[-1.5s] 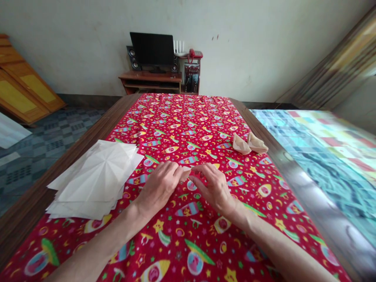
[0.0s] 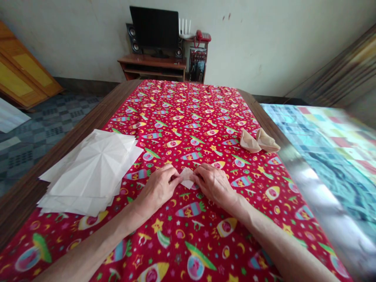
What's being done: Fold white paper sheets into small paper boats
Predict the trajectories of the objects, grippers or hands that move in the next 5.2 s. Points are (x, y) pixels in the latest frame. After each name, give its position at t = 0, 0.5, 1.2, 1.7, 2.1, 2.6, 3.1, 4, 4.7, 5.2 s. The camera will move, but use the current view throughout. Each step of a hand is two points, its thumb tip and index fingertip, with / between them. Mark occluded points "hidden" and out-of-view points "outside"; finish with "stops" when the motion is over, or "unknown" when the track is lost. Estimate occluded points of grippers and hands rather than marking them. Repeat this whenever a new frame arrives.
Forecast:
folded white paper boat: (187, 178) (187, 178) (186, 178) (190, 181) (191, 179) (192, 161) (190, 169) (192, 168) (191, 170) (197, 167)
left hand: (180, 177)/(177, 181) (179, 177)/(176, 180) (180, 172)/(176, 176) (187, 173)/(186, 174) (189, 170)/(187, 173) (174, 154)/(172, 157) (172, 165)/(172, 168) (191, 187)/(199, 172) (175, 186)/(185, 174) (190, 175)/(197, 161)
right hand: (192, 176)/(196, 178) (192, 174)/(197, 176) (193, 175)/(198, 177) (192, 173)/(192, 168) (196, 169)/(195, 174) (213, 156)/(212, 161) (208, 164)/(210, 170) (202, 182)/(191, 171) (205, 186)/(199, 173) (210, 175)/(207, 159)

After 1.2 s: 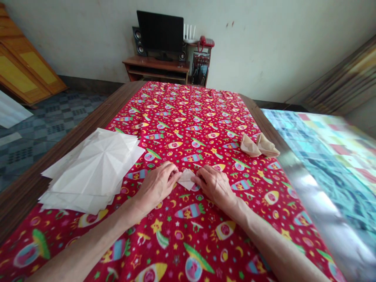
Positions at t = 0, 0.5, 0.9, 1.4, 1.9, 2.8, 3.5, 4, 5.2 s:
folded white paper boat: (187, 179) (191, 182) (192, 180) (194, 162) (191, 170) (193, 170) (192, 172) (198, 169) (196, 164)
left hand: (181, 173)/(177, 177) (188, 174)/(187, 175) (190, 172)/(188, 174) (176, 155)/(174, 158) (174, 166)/(173, 169) (191, 188)/(200, 174) (175, 186)/(186, 175) (191, 176)/(198, 163) (194, 175)/(199, 160)
right hand: (194, 177)/(199, 179) (193, 175)/(193, 170) (197, 170)/(196, 176) (214, 159)/(213, 164) (208, 166)/(211, 172) (203, 184)/(192, 172) (206, 188)/(199, 175) (210, 177)/(209, 161) (196, 172)/(191, 166)

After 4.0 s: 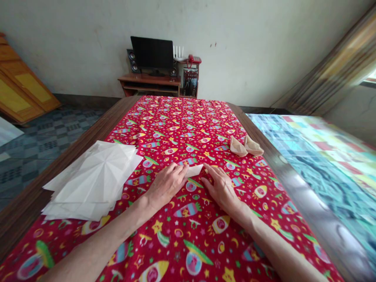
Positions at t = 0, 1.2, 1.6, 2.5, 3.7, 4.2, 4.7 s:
left hand: (187, 178)/(192, 166) (189, 176)/(193, 162) (190, 174)/(195, 162) (189, 177)/(192, 163) (185, 171)/(192, 163) (183, 168)/(188, 155) (190, 174)/(188, 162)
right hand: (204, 177)/(201, 163) (190, 172)/(186, 168) (192, 170)/(187, 167) (194, 171)/(187, 171) (194, 173)/(194, 182) (197, 171)/(199, 183) (200, 171)/(199, 176)

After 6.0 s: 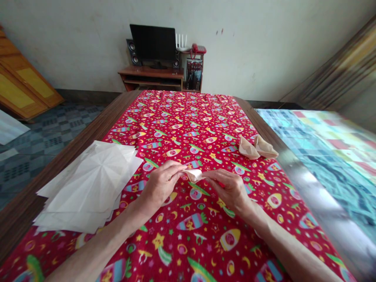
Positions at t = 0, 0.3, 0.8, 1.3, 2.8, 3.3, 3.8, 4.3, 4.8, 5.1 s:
folded white paper boat: (194, 175) (193, 172) (193, 175) (194, 174) (195, 176) (195, 180) (199, 170) (256, 142) (253, 143) (253, 145)
left hand: (184, 171)/(188, 168) (181, 167)/(185, 165) (183, 170)/(187, 169) (190, 169)/(190, 169) (182, 169)/(186, 163) (186, 170)/(191, 164) (190, 163)/(192, 162) (184, 166)/(190, 166) stops
right hand: (209, 180)/(201, 177) (209, 177)/(205, 175) (207, 174)/(202, 172) (202, 171)/(203, 172) (205, 171)/(205, 171) (197, 178)/(201, 182) (206, 174)/(208, 180) (259, 140)/(257, 142) (257, 139)/(255, 141) (259, 141)/(257, 144)

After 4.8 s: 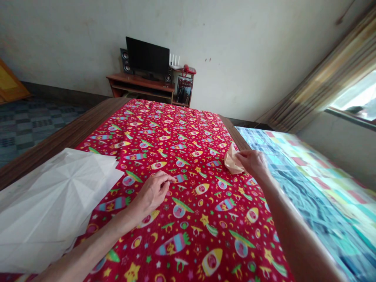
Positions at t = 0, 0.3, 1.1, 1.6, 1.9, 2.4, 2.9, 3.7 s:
right hand: (237, 155)/(236, 157) (239, 157)/(237, 160) (238, 156)/(237, 159) (236, 156)/(236, 160) (235, 155)/(235, 159) (232, 160)/(233, 162) (229, 162)/(232, 163) (229, 160)/(233, 163)

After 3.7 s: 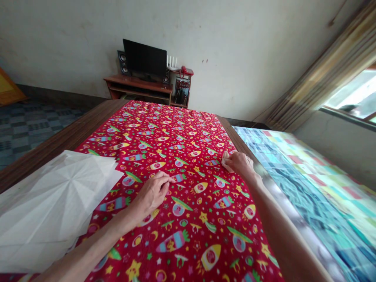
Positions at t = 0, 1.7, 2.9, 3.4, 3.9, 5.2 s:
creased white paper sheet: (59, 194) (59, 194) (59, 194) (59, 194) (50, 198) (39, 211)
right hand: (227, 159)/(231, 162) (189, 192)/(192, 198) stops

